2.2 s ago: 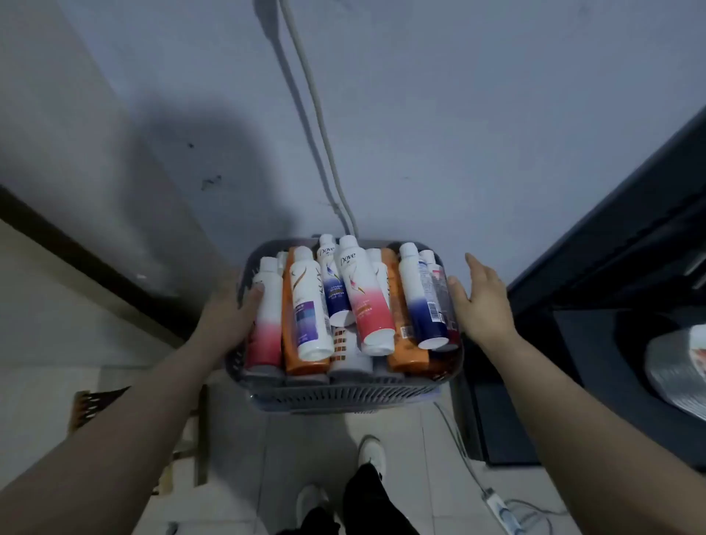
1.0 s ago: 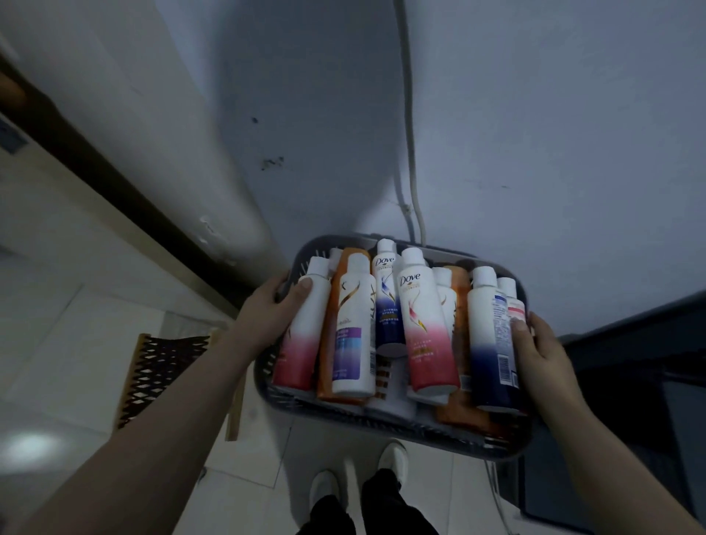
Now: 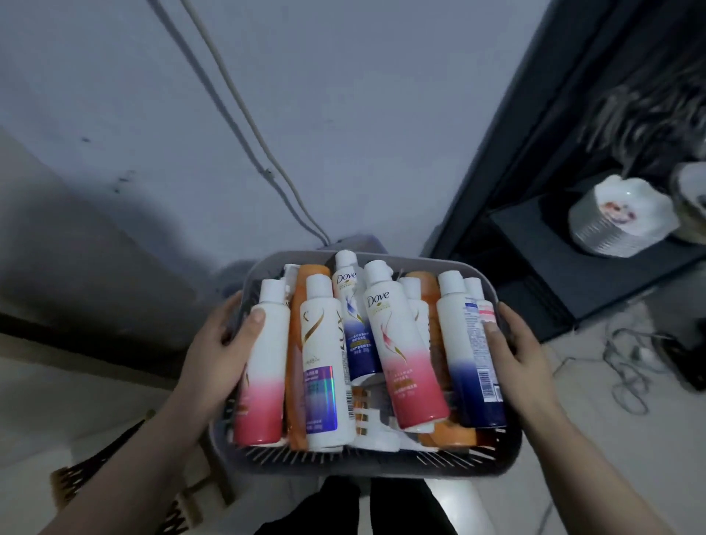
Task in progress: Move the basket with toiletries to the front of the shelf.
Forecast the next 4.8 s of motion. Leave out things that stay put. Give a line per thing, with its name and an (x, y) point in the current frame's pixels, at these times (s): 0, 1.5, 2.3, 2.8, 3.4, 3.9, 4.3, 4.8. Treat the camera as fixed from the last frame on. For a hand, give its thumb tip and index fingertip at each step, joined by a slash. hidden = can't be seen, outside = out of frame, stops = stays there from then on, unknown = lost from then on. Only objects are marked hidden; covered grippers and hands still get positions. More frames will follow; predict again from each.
gray plastic basket: (367, 366) outside outside outside outside outside outside outside
white and purple Lux bottle: (325, 365) outside outside outside hidden hidden hidden hidden
white and pink Dove bottle: (402, 346) outside hidden hidden hidden hidden hidden hidden
white and pink Dove bottle: (264, 364) outside outside outside hidden outside hidden hidden
white and blue Dove bottle: (355, 318) outside outside hidden hidden hidden hidden hidden
white and purple Lux bottle: (418, 328) outside hidden hidden hidden hidden hidden hidden
white and blue Dove bottle: (469, 351) outside hidden hidden hidden hidden hidden hidden
left hand: (265, 307)/(261, 293) outside outside outside unknown
right hand: (486, 319)/(492, 300) outside unknown

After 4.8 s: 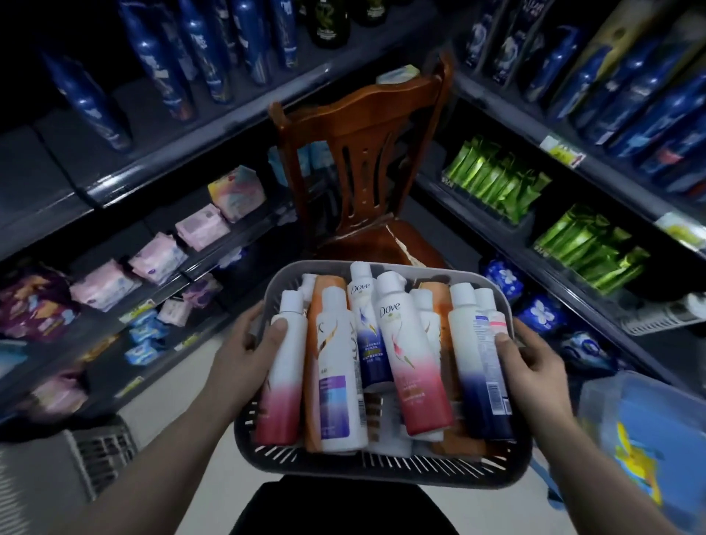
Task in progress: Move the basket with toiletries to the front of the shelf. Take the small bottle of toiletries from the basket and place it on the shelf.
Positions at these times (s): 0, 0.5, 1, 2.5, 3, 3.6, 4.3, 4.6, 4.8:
gray plastic basket: (384, 375) (381, 301) (396, 275) (389, 266) (389, 266) (389, 266) (389, 266) (389, 266) hidden
white and purple Lux bottle: (339, 372) (354, 266) (377, 245) (384, 236) (384, 234) (355, 198) (64, 154) outside outside
white and pink Dove bottle: (410, 354) (402, 268) (414, 246) (417, 227) (414, 222) (420, 178) (212, 47) outside outside
white and pink Dove bottle: (282, 370) (318, 257) (348, 239) (338, 249) (338, 249) (338, 249) (338, 249) (338, 249) hidden
white and blue Dove bottle: (367, 327) (374, 250) (390, 234) (395, 229) (395, 229) (395, 229) (395, 229) hidden hidden
white and purple Lux bottle: (429, 335) (416, 196) (421, 190) (438, 162) (438, 162) (438, 162) (438, 162) hidden hidden
white and blue Dove bottle: (478, 363) (447, 257) (447, 234) (455, 208) (455, 208) hidden hidden hidden hidden
left hand: (282, 315)/(271, 296) (319, 230)/(309, 221) (345, 221)/(335, 215) (363, 209)/(345, 202) (400, 235)/(375, 227) (368, 198)/(345, 189) (80, 151)/(66, 137) outside outside
right hand: (499, 334)/(503, 316) (469, 263)/(470, 252) (463, 240)/(465, 234) (463, 216)/(471, 208) (405, 231)/(422, 210) (418, 186)/(419, 171) (208, 84)/(204, 29) outside outside

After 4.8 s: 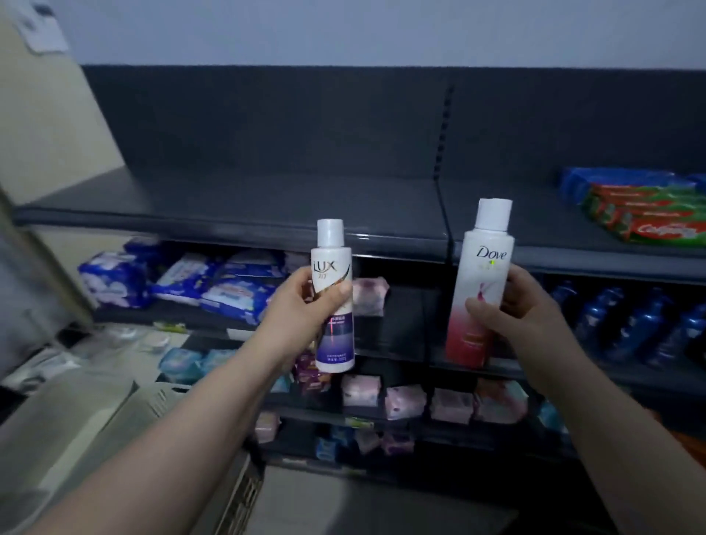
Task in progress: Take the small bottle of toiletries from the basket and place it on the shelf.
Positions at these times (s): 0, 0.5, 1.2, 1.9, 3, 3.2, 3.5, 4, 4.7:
white and purple Lux bottle: (333, 297) (212, 172) (52, 151) (50, 157) (54, 154) (54, 154) (54, 154) hidden hidden
white and pink Dove bottle: (480, 285) (355, 157) (190, 128) (114, 155) (106, 156) (106, 156) (106, 156) hidden hidden
left hand: (354, 282)/(342, 276) (217, 158)/(206, 155) (53, 136)/(32, 129) (54, 153)/(40, 141) (101, 167)/(75, 139) (149, 175)/(138, 150) (245, 203)/(241, 174) (422, 259)/(425, 222) (597, 426)/(614, 395)
right hand: (467, 305)/(476, 267) (349, 185)/(351, 145) (180, 147)/(186, 112) (104, 167)/(111, 141) (151, 165)/(165, 144) (191, 172)/(203, 145) (290, 196)/(299, 161) (477, 268)/(499, 228) outside

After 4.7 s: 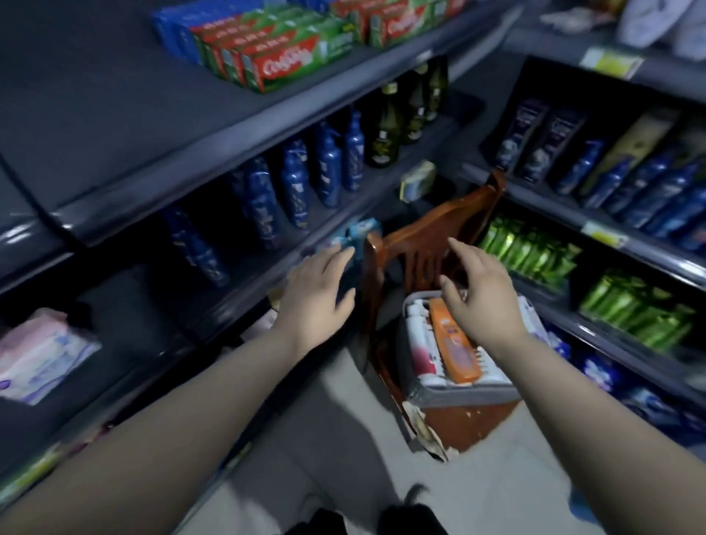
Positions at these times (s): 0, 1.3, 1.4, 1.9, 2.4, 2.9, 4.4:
white and pink Dove bottle: (420, 341) (419, 329) (421, 331) (436, 315) (444, 285) (291, 317) hidden
white and blue Dove bottle: hidden (467, 311) (466, 313) (471, 308) (491, 271) (381, 253) hidden
left hand: (351, 291)/(346, 253) (426, 334)/(412, 326) (427, 333)/(415, 325) (441, 320)/(427, 308) (456, 273)/(434, 271) (300, 275)/(287, 281) unknown
right hand: (444, 278)/(451, 242) (467, 318)/(469, 297) (460, 319)/(466, 297) (468, 311)/(480, 283) (485, 281)/(482, 250) (372, 251)/(358, 218) unknown

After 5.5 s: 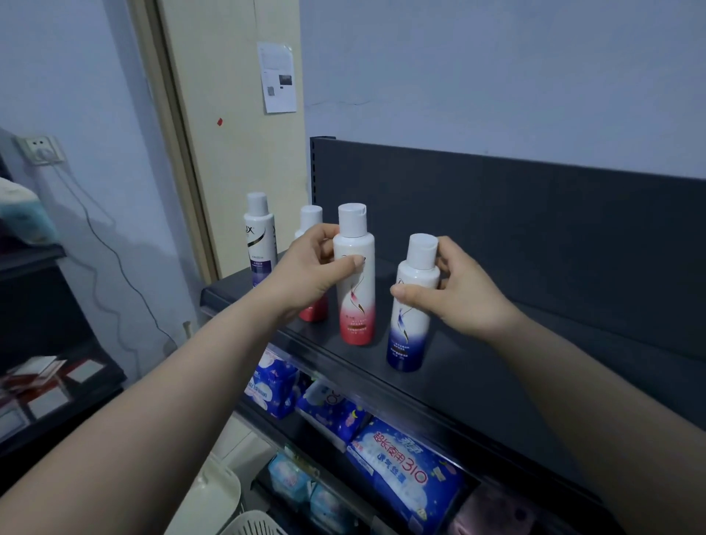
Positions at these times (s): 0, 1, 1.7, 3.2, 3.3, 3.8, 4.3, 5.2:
white and pink Dove bottle: (355, 276) (348, 249) (339, 250) hidden hidden hidden hidden hidden
left hand: (360, 262)/(353, 237) (313, 273)/(281, 235) (321, 283)/(301, 249) unknown
right hand: (394, 289)/(409, 257) (348, 209)/(345, 199) (340, 214)/(340, 198) unknown

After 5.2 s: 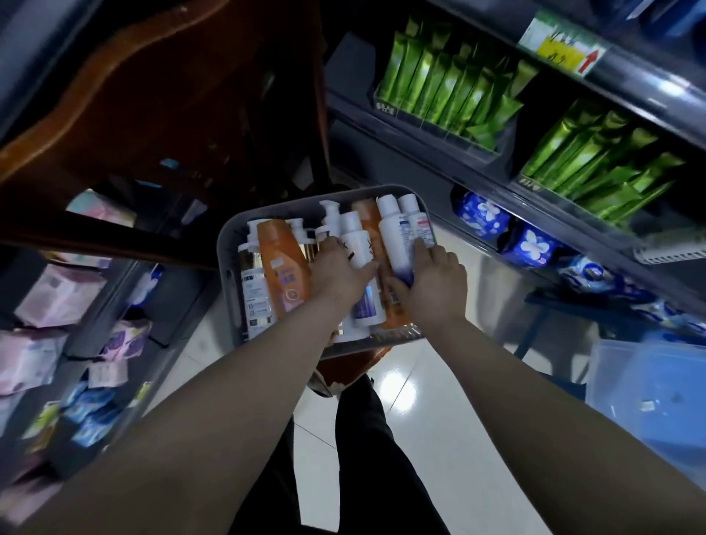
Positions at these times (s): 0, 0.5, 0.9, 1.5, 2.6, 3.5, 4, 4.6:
white and purple Lux bottle: (361, 270) (335, 253) (209, 237) hidden hidden hidden hidden hidden
white and blue Dove bottle: (398, 243) (386, 240) (328, 221) outside hidden hidden hidden hidden
left hand: (375, 259)/(340, 242) (339, 245)/(326, 236) (224, 223)/(219, 197) unknown
right hand: (392, 274)/(420, 245) (384, 258)/(391, 235) (330, 252)/(311, 219) outside unknown

